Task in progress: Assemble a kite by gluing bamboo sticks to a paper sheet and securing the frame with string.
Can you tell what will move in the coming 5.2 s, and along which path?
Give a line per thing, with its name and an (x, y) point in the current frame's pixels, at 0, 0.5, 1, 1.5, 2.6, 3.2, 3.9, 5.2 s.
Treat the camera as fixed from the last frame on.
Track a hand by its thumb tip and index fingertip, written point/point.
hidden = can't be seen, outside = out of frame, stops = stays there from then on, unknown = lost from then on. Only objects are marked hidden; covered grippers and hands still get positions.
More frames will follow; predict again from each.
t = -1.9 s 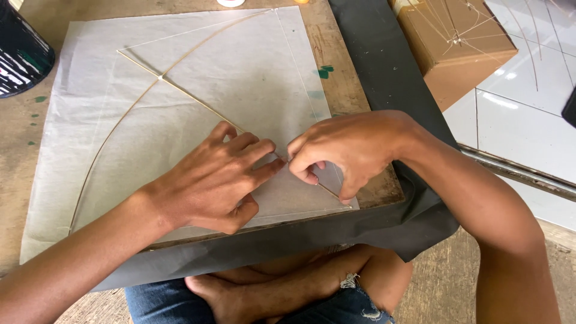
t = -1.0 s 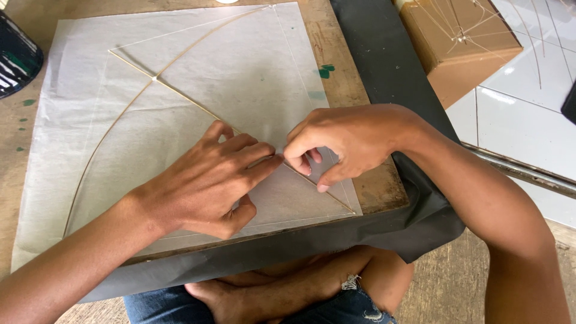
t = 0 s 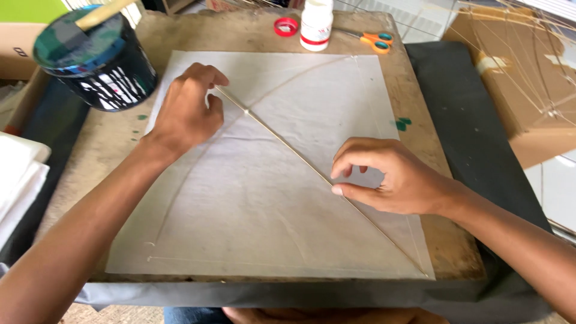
left hand: (210, 100)/(224, 84) (209, 94)/(217, 79) (208, 92)/(217, 77) (203, 87)/(216, 72) (197, 86)/(215, 60) (209, 87)/(218, 61) (211, 86)/(215, 62) (220, 89)/(213, 58)
right hand: (340, 187)/(332, 183) (267, 124)/(257, 116) (255, 102)/(245, 94) (236, 118)/(227, 105) (239, 130)/(223, 104) (239, 132)/(220, 102) (239, 128)/(221, 99) (249, 132)/(223, 106)

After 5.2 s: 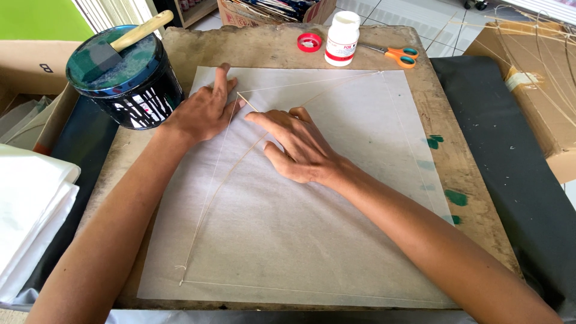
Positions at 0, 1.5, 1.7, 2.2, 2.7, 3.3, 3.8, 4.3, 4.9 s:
left hand: (239, 100)/(232, 70) (236, 101)/(240, 96) (236, 101)/(242, 96) (227, 103)/(248, 93) (231, 105)/(244, 103) (231, 108)/(244, 108) (237, 115)/(251, 122) (264, 130)/(251, 119) (267, 136)/(251, 119)
right hand: (271, 144)/(245, 118) (271, 151)/(245, 118) (270, 152)/(246, 121) (271, 152)/(245, 118) (271, 153)/(250, 108) (272, 153)/(250, 109) (274, 153)/(251, 107) (274, 128)/(264, 86) (267, 121)/(253, 87)

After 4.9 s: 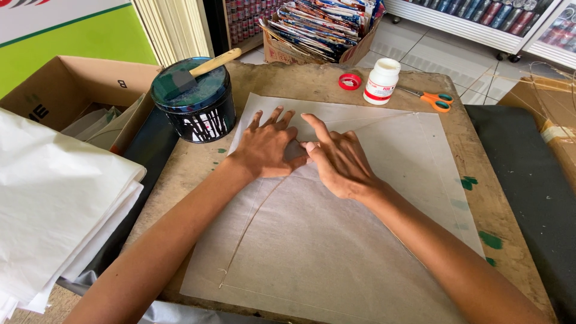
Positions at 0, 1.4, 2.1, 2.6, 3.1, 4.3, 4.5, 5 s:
left hand: (307, 159)/(294, 143) (304, 160)/(305, 150) (301, 168)/(315, 162) (300, 167)/(315, 162) (303, 167)/(314, 165) (285, 161)/(307, 129) (293, 161)/(306, 142) (303, 175)/(317, 159)
right hand: (312, 147)/(302, 116) (332, 202)/(314, 158) (349, 210)/(323, 169) (356, 214)/(326, 172) (372, 206)/(339, 169) (364, 210)/(336, 175) stops

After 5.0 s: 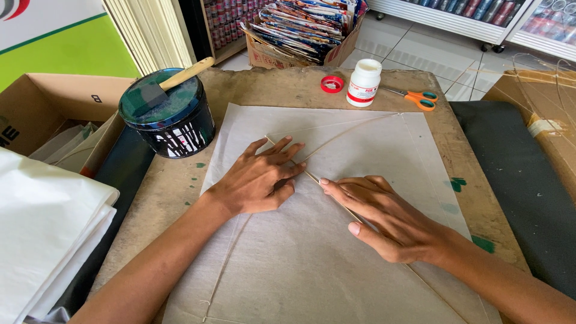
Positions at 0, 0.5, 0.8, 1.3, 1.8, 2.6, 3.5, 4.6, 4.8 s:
bamboo kite frame with string: (338, 201) (339, 202) (338, 202) (338, 201) (331, 197) (321, 196) (320, 201) stops
left hand: (290, 186)/(304, 167) (295, 194)/(301, 169) (294, 196)/(300, 174) (287, 197)/(308, 172) (304, 169)/(312, 158) (386, 140)/(385, 121) (386, 142)/(388, 121) stops
right hand: (353, 225)/(320, 189) (344, 225)/(316, 187) (341, 227)/(314, 189) (345, 224)/(321, 181) (369, 183)/(365, 142) (415, 131)/(407, 95) stops

